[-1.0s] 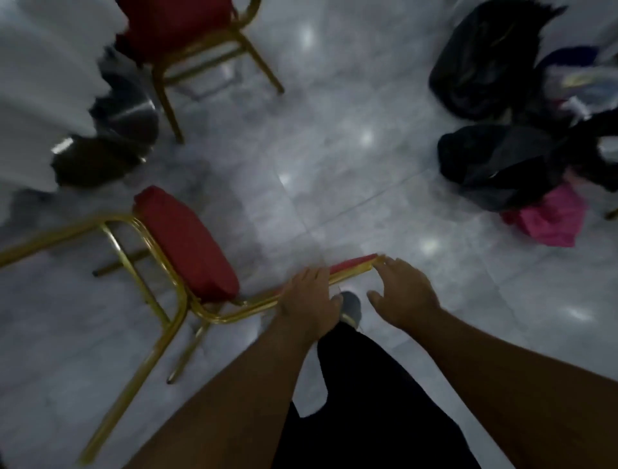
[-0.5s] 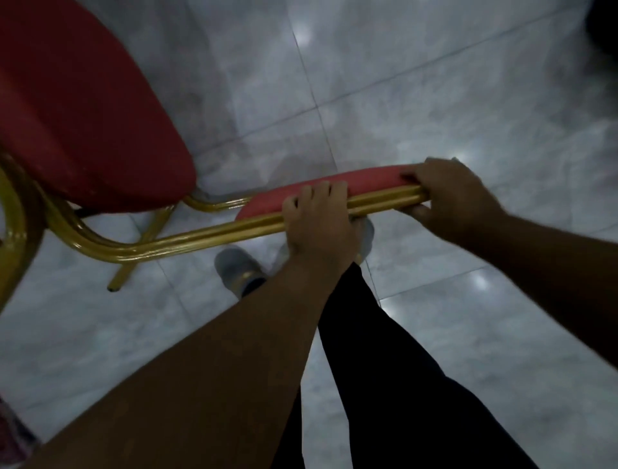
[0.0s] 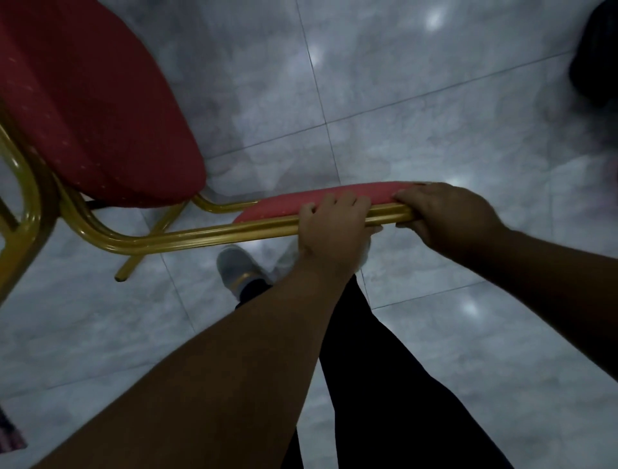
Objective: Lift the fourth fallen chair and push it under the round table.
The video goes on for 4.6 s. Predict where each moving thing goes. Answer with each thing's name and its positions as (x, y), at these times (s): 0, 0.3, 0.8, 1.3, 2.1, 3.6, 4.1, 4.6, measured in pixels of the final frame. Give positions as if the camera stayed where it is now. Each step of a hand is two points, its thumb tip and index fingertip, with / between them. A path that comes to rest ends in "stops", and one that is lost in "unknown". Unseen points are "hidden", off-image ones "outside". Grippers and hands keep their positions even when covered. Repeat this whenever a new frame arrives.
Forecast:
red padded chair with gold frame: (118, 131) outside hidden hidden hidden hidden hidden hidden
left hand: (371, 223)/(361, 210) (310, 269)/(307, 234) unknown
right hand: (404, 226)/(400, 199) (387, 273)/(381, 228) unknown

